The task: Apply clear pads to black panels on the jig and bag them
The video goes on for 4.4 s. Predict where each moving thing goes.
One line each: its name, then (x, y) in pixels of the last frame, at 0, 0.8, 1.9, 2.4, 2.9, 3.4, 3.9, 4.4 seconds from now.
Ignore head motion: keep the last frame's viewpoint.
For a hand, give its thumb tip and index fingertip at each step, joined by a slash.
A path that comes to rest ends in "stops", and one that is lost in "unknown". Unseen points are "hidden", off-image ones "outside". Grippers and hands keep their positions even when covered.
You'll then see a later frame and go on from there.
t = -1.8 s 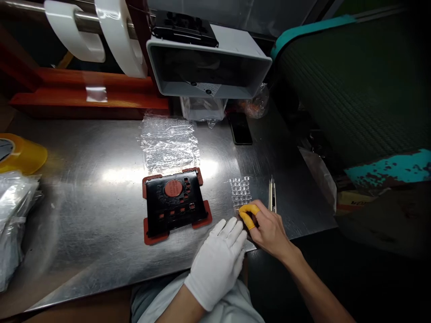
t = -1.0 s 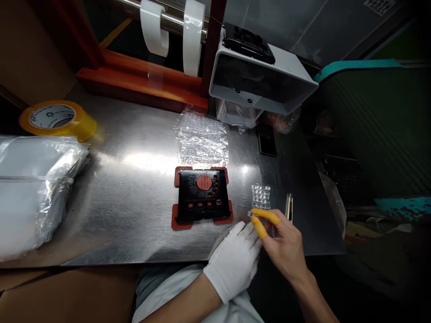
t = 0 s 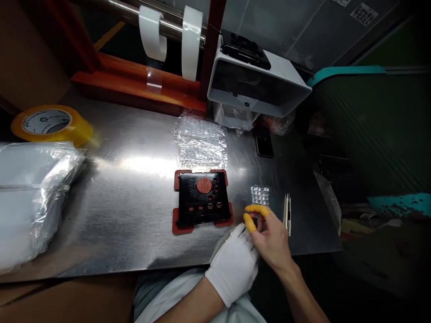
small clear pad: hidden (258, 222) (259, 220) (259, 220) (222, 210) (199, 206) stops
right hand: (248, 217)/(246, 209) (268, 225)/(265, 221) (265, 228)/(265, 223) (265, 229)/(265, 222) (230, 219)/(225, 207) (204, 211)/(201, 203) (266, 218)/(264, 214) (284, 215)/(279, 213)

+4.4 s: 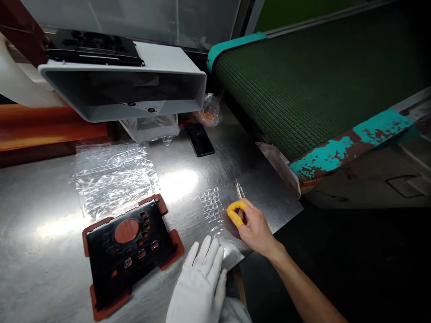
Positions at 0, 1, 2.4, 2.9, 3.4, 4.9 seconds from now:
small clear pad: (226, 211) (135, 265) (126, 259) stops
slim metal hand tool: (240, 191) (240, 191) (247, 199) (204, 186) (143, 166) (226, 165)
left hand: (222, 269)/(224, 248) (221, 253)/(211, 233) (225, 263)/(221, 259) outside outside outside
right hand: (234, 216)/(230, 216) (118, 292)/(106, 283) (249, 202)/(249, 201) unknown

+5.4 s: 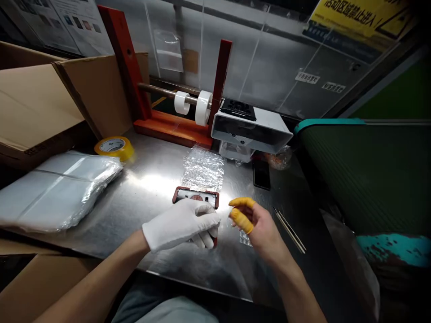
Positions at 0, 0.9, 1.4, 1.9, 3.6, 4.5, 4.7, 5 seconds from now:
strip of clear protective film: (224, 218) (189, 220) (190, 220) stops
left hand: (221, 218)/(216, 231) (175, 216)/(166, 226) (175, 214)/(164, 221) (186, 216)/(171, 213) (184, 219)/(173, 206) (181, 223)/(178, 218) (183, 214)/(171, 218) (184, 213)/(168, 214)
right hand: (232, 213)/(230, 209) (206, 223)/(209, 217) (208, 221)/(216, 222) (208, 225)/(210, 220) (206, 222)/(215, 225) (216, 223)/(222, 223) (207, 219)/(215, 223) (208, 218)/(215, 222)

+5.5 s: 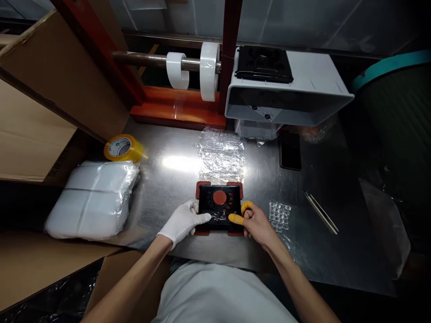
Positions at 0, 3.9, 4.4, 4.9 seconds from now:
black plastic panel: (220, 206) hidden (237, 271) (204, 274)
clear plastic bag: hidden (275, 157) (243, 240) (207, 246)
clear plastic bag: hidden hidden (296, 201) (257, 170)
right hand: (233, 215)/(243, 213) (283, 157)/(277, 153) (255, 290)/(238, 277) (260, 176)/(262, 177)

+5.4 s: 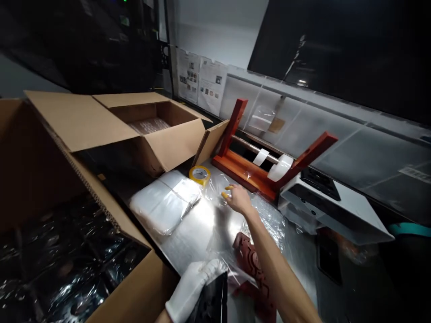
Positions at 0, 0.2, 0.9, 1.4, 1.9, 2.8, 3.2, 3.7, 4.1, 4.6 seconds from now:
black plastic panel: (212, 303) (209, 322) outside outside outside outside outside outside outside outside
clear plastic bag: (234, 272) (220, 248) (266, 269) (272, 283) (253, 275) (241, 267) (231, 268) (226, 270) (224, 278) (212, 268)
clear plastic bag: (218, 188) (225, 195) stops
left hand: (221, 259)/(227, 282) (217, 253)/(218, 274) (265, 278)/(265, 292) (265, 279)/(261, 303) (238, 279)/(239, 292) (203, 269)/(201, 287) (249, 300)/(223, 259) (222, 272)/(216, 289) (212, 282)/(202, 271) (218, 283)/(195, 253)
right hand: (223, 193)/(225, 192) (240, 218)/(239, 232) (282, 260)/(277, 267) (279, 287)/(284, 295) (266, 264)/(266, 252) (255, 264)/(251, 244) (238, 264)/(239, 259) (242, 270)/(235, 259) (248, 284)/(242, 269) unknown

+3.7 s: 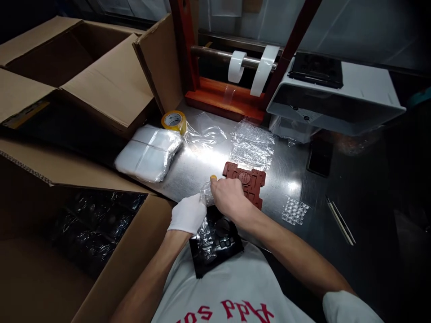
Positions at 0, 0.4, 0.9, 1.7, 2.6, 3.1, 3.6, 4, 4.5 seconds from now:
black plastic panel: (215, 240) (204, 238) (203, 239) (197, 240) (203, 242) (195, 198) (191, 189) (192, 188) (209, 185)
strip of clear protective film: (205, 242) (196, 246) hidden hidden hidden hidden hidden hidden hidden
clear plastic bag: (207, 194) (209, 199) (193, 195) (203, 212) (216, 202) (199, 198) (193, 196) (195, 192) (208, 191)
left hand: (203, 196)/(204, 207) (196, 204)/(191, 199) (197, 203)/(178, 189) (179, 212)/(185, 206) (197, 210)/(195, 197) (176, 187)/(177, 185) (169, 183)/(169, 177) (164, 175)/(168, 171) (172, 200)/(176, 197)
right hand: (220, 190)/(215, 184) (228, 198)/(225, 190) unknown

